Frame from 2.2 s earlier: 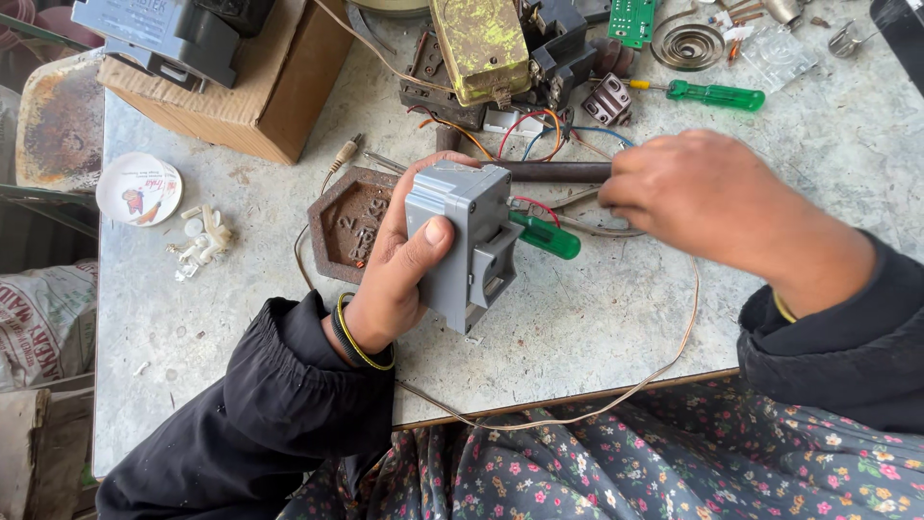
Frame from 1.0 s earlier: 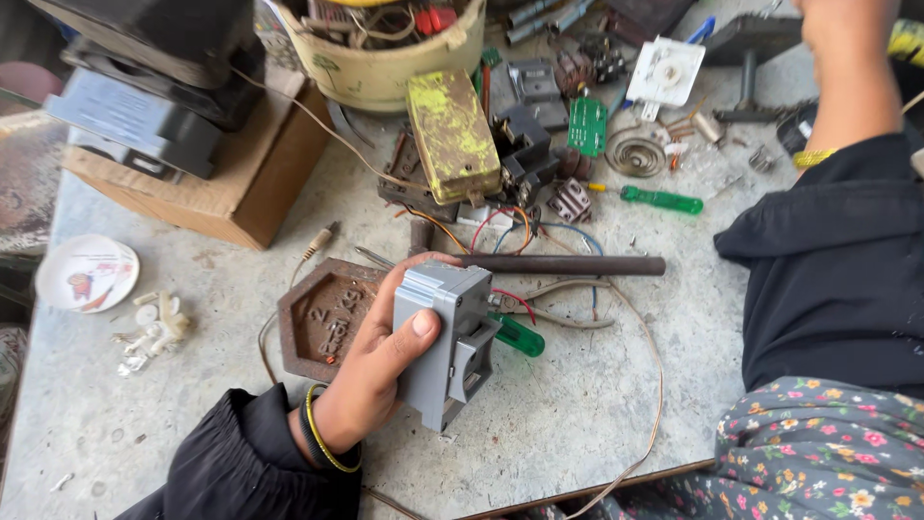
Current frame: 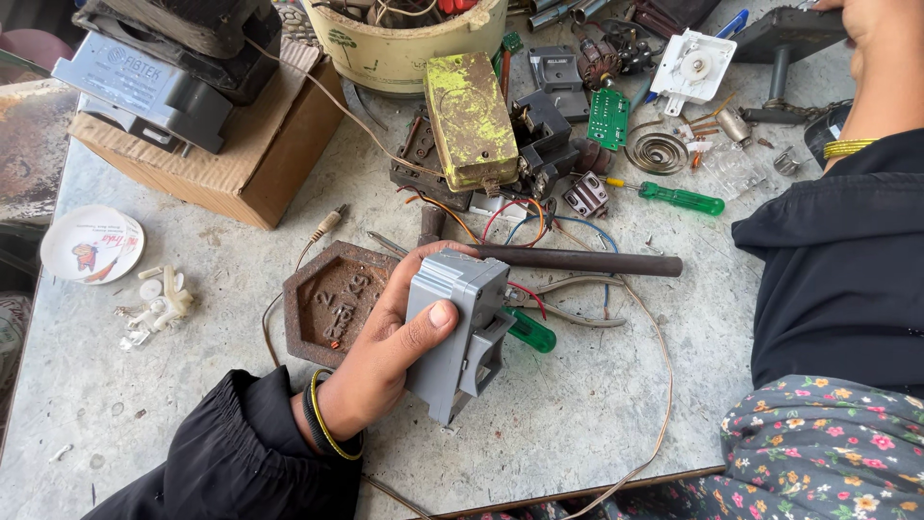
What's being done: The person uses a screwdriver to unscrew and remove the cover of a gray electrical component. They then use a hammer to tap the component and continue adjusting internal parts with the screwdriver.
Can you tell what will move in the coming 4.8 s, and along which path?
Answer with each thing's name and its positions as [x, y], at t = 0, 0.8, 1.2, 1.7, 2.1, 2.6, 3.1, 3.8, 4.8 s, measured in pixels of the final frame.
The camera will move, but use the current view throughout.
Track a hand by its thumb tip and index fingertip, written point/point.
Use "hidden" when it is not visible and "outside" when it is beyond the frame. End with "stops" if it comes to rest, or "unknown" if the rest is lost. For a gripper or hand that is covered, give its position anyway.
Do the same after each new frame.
gray box-shaped electrical component: [453, 332] [453, 340] [453, 340] [438, 343] [382, 306] [295, 274] [306, 293] [296, 300] [325, 294]
small square gray plastic cover: [487, 354] [488, 359] [486, 360] [470, 363] [413, 315] [320, 271] [327, 314] [321, 325] [353, 313]
long green-handled screwdriver: [517, 322] [517, 322] [517, 322] [517, 322] [483, 298] [531, 290] [507, 380] [521, 385] [500, 379]
left hand: [447, 308]/[465, 255] [449, 314]/[464, 259] [446, 312]/[464, 259] [426, 309]/[454, 265] [319, 275]/[398, 233] [211, 230]/[319, 198] [215, 219]/[321, 237] [205, 231]/[309, 250] [282, 233]/[339, 233]

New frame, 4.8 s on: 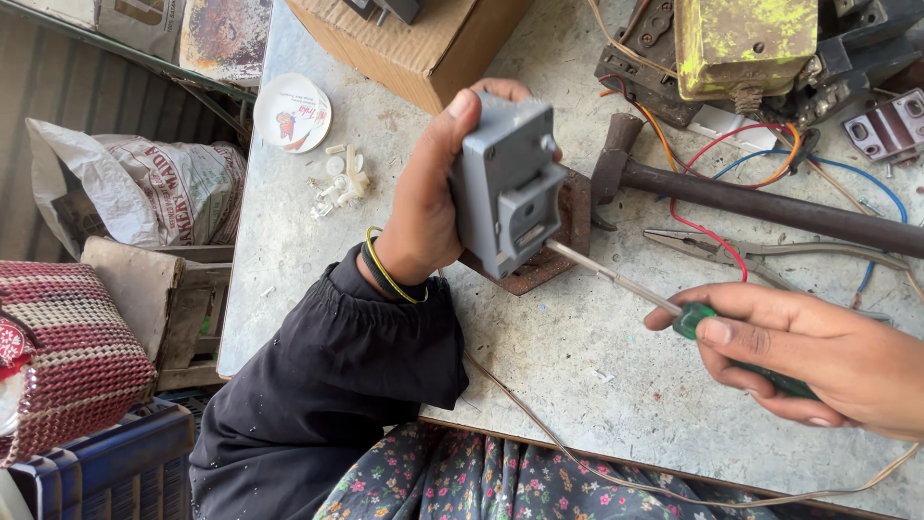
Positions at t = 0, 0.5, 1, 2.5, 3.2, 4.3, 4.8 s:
gray box-shaped electrical component: [500, 182] [517, 180] [518, 173] [532, 162] [524, 184] [553, 186] [545, 188]
small square gray plastic cover: [530, 211] [546, 205] [546, 200] [557, 191] [550, 213] [585, 219] [577, 220]
long green-handled screwdriver: [687, 316] [669, 320] [682, 305] [687, 320] [725, 368] [729, 371] [735, 357]
left hand: [461, 95]/[528, 100] [482, 84]/[542, 102] [482, 73]/[546, 99] [486, 67]/[551, 104] [451, 93]/[518, 132] [493, 116]/[548, 151] [479, 109]/[540, 152]
right hand: [707, 322]/[665, 323] [679, 348]/[647, 288] [700, 353]/[640, 274] [705, 361]/[671, 274] [777, 411]/[713, 326] [752, 387]/[720, 348] [737, 366]/[693, 298]

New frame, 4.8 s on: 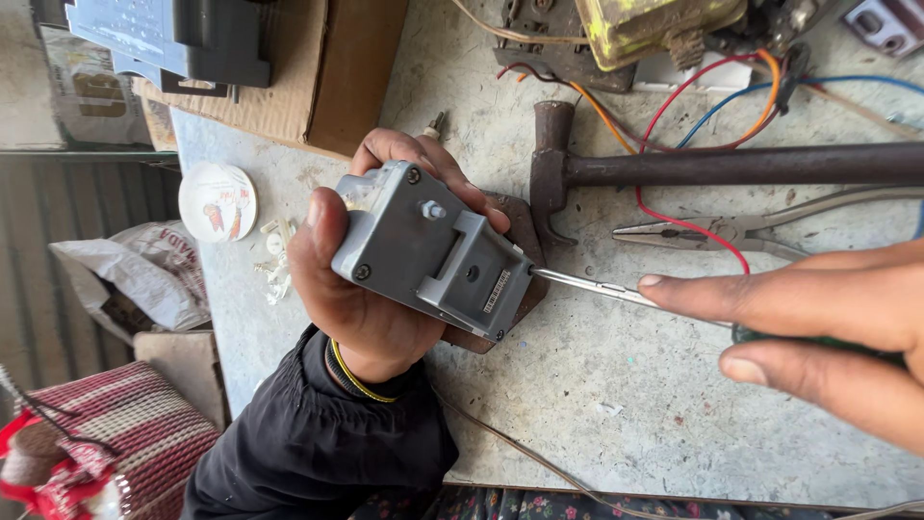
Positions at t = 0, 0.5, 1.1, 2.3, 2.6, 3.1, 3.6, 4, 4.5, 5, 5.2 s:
gray box-shaped electrical component: [426, 248] [439, 226] [458, 271] [642, 445] [646, 451] [689, 446] [668, 448] [553, 502] outside outside outside
small square gray plastic cover: [474, 273] [480, 254] [480, 332] [584, 496] [582, 500] [630, 498] [605, 501] outside [480, 451] [388, 492] [239, 410]
long green-handled screwdriver: [739, 329] [743, 301] [850, 410] outside outside outside outside outside [684, 405] [921, 446] outside
left hand: [304, 200]/[415, 203] [332, 162]/[436, 181] [328, 225]/[418, 183] [657, 473]/[628, 404] [665, 480]/[637, 408] [718, 488]/[669, 389] [711, 500]/[651, 401] [547, 468]/[489, 378] [509, 360]/[544, 314] [475, 390]/[462, 391] [332, 348]/[312, 350]
right hand: [732, 358]/[665, 287] [731, 367]/[663, 301] [868, 430]/[890, 349] outside outside outside outside unknown

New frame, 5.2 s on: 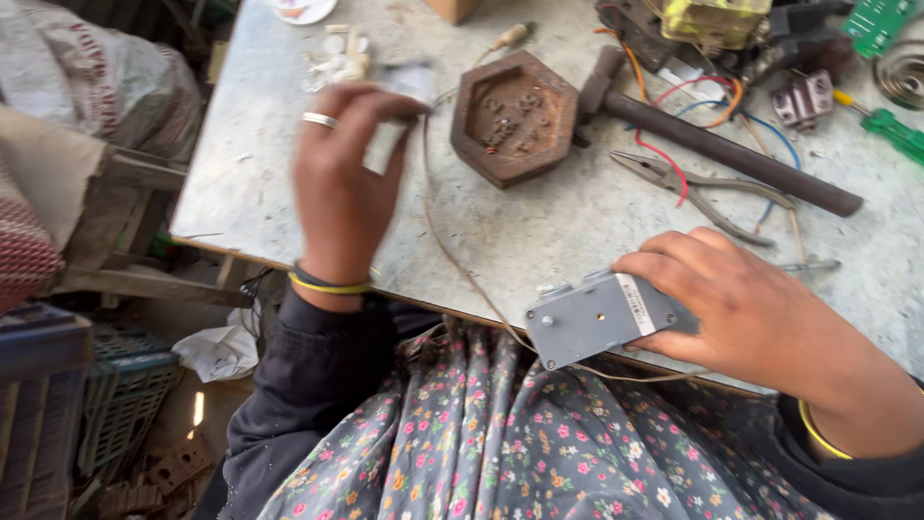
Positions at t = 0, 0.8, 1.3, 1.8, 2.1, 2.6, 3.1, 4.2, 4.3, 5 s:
gray box-shaped electrical component: [601, 318] [578, 296] [522, 270] [514, 294] [531, 293] [542, 281] [572, 290] stops
small square gray plastic cover: [406, 90] [338, 112] stops
long green-handled screwdriver: [797, 267] [699, 279] [738, 298] [779, 318] [693, 388] [700, 262] [757, 281] stops
left hand: [409, 136]/[408, 119] [569, 341]/[575, 193] [462, 211]/[556, 205] [468, 259]/[544, 200] [489, 261]/[561, 207] [536, 266]/[559, 199] [583, 305]/[581, 215] stops
right hand: [639, 347]/[618, 263] [620, 325]/[675, 242] [795, 340]/[831, 335] [779, 354]/[794, 308] [678, 380]/[695, 365] [696, 288]/[699, 252] [628, 269]/[635, 253] [627, 271]/[650, 251] [626, 276]/[652, 247] [625, 274]/[646, 253]

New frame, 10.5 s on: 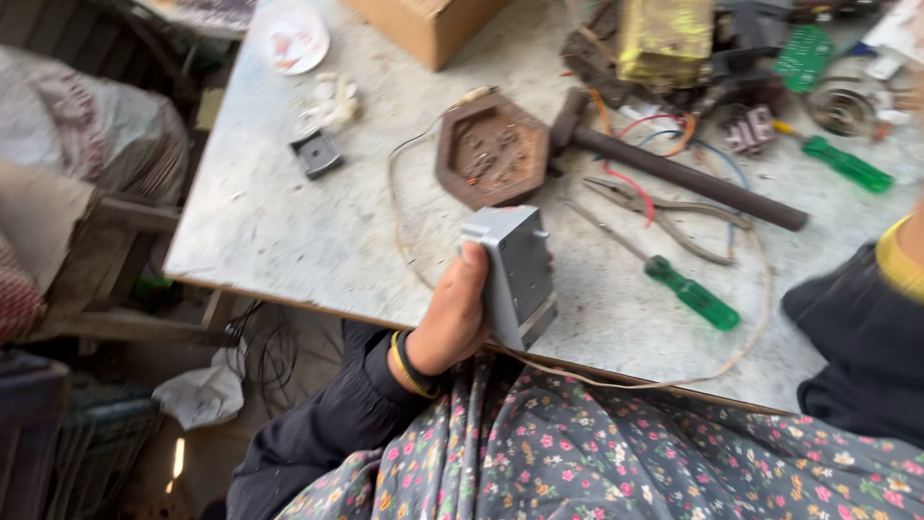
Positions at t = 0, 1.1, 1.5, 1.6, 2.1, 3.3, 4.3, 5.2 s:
gray box-shaped electrical component: [513, 274] [481, 272] [485, 276] [484, 275] [487, 270] [473, 232] [480, 244] [481, 146]
long green-handled screwdriver: [655, 266] [647, 259] [642, 237] [658, 230] [653, 313] [629, 279] [640, 246] [656, 273]
rusty metal hammer: [676, 175] [676, 175] [676, 175] [676, 175] [676, 175] [676, 175] [676, 175] [704, 130]
left hand: [470, 244]/[523, 227] [403, 224]/[504, 209] [404, 226]/[505, 222] [404, 226]/[506, 222] [411, 226]/[509, 214] [449, 232]/[438, 181] [489, 249]/[454, 181] [477, 198]/[445, 120]
right hand: [719, 111]/[741, 69] [647, 283]/[673, 252] [645, 250]/[647, 221] [662, 246]/[658, 215] [675, 334]/[642, 285] [642, 309]/[618, 268] [652, 249]/[660, 212] [734, 184]/[746, 140]

